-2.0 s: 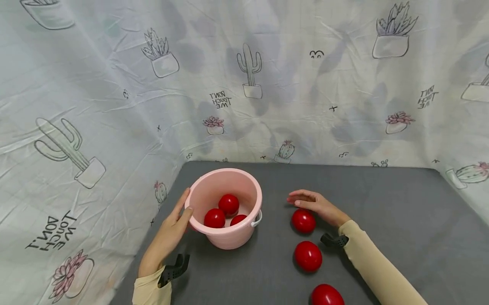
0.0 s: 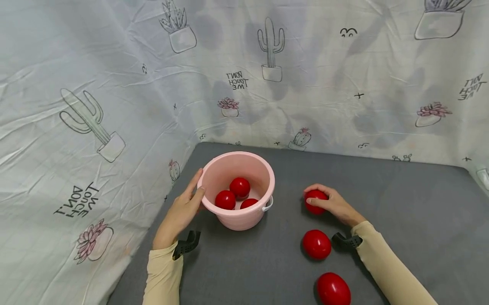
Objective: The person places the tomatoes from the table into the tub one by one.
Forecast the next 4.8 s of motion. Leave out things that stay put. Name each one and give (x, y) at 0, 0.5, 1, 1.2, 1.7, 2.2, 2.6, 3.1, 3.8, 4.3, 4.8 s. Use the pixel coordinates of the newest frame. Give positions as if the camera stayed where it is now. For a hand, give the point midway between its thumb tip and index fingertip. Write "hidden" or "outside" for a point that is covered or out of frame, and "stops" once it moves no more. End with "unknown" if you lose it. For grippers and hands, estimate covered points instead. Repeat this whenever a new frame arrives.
red tomato: (316, 202) (318, 199) (316, 175) (306, 162) (275, 142) (255, 140) (244, 143) (240, 152) (240, 162) (237, 171) (237, 193)
right hand: (306, 197) (309, 193) (305, 168) (295, 154) (264, 133) (241, 132) (230, 135) (225, 148) (222, 160) (219, 174) (218, 168)

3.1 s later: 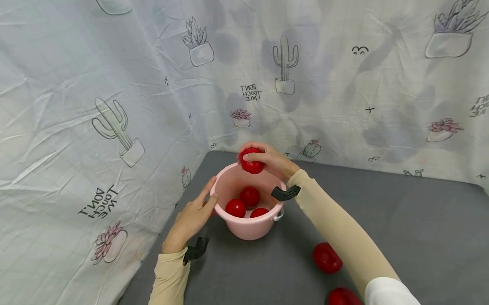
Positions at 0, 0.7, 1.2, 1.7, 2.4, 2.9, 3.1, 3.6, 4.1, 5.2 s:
red tomato: (252, 160) (251, 170) (249, 179) (248, 201) stops
red tomato: (344, 300) (344, 300) (344, 300) (344, 300) (344, 300) (344, 300) (344, 300) (344, 300) (346, 303) (361, 274)
right hand: (239, 155) (235, 167) (233, 181) (231, 175) (245, 167) (296, 211) (324, 230) (342, 281) outside (361, 270)

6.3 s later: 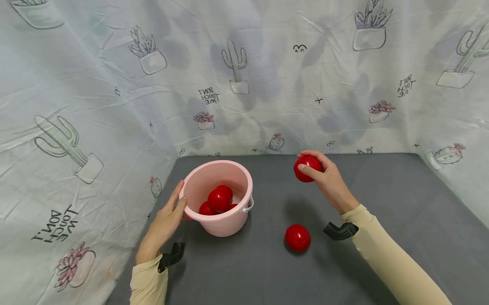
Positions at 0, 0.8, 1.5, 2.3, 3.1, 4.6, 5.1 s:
red tomato: (307, 168) (266, 134) (220, 127) (206, 158) (206, 179) (199, 195) (199, 195)
right hand: (299, 160) (255, 124) (208, 118) (193, 154) (191, 182) (188, 169) (208, 149)

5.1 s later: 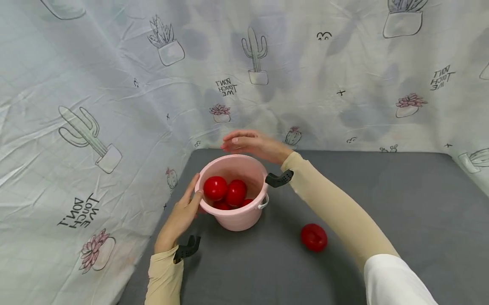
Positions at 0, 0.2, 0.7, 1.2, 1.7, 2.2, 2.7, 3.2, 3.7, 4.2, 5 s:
red tomato: (314, 237) (314, 237) (314, 237) (314, 237) (312, 239) (312, 238) (313, 237) (317, 229) (319, 223) (312, 195) (298, 132)
right hand: (225, 143) (247, 138) (290, 176) (302, 217) (299, 234) (299, 240) (300, 238) (305, 226) (306, 218) (302, 187) (289, 119)

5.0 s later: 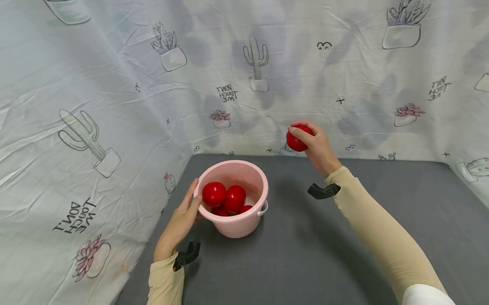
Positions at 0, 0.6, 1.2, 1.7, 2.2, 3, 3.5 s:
red tomato: (299, 138) (274, 108) (230, 120) (223, 146) (226, 158) (227, 164) (233, 175)
right hand: (290, 125) (264, 95) (218, 111) (209, 141) (211, 157) (211, 163) unknown

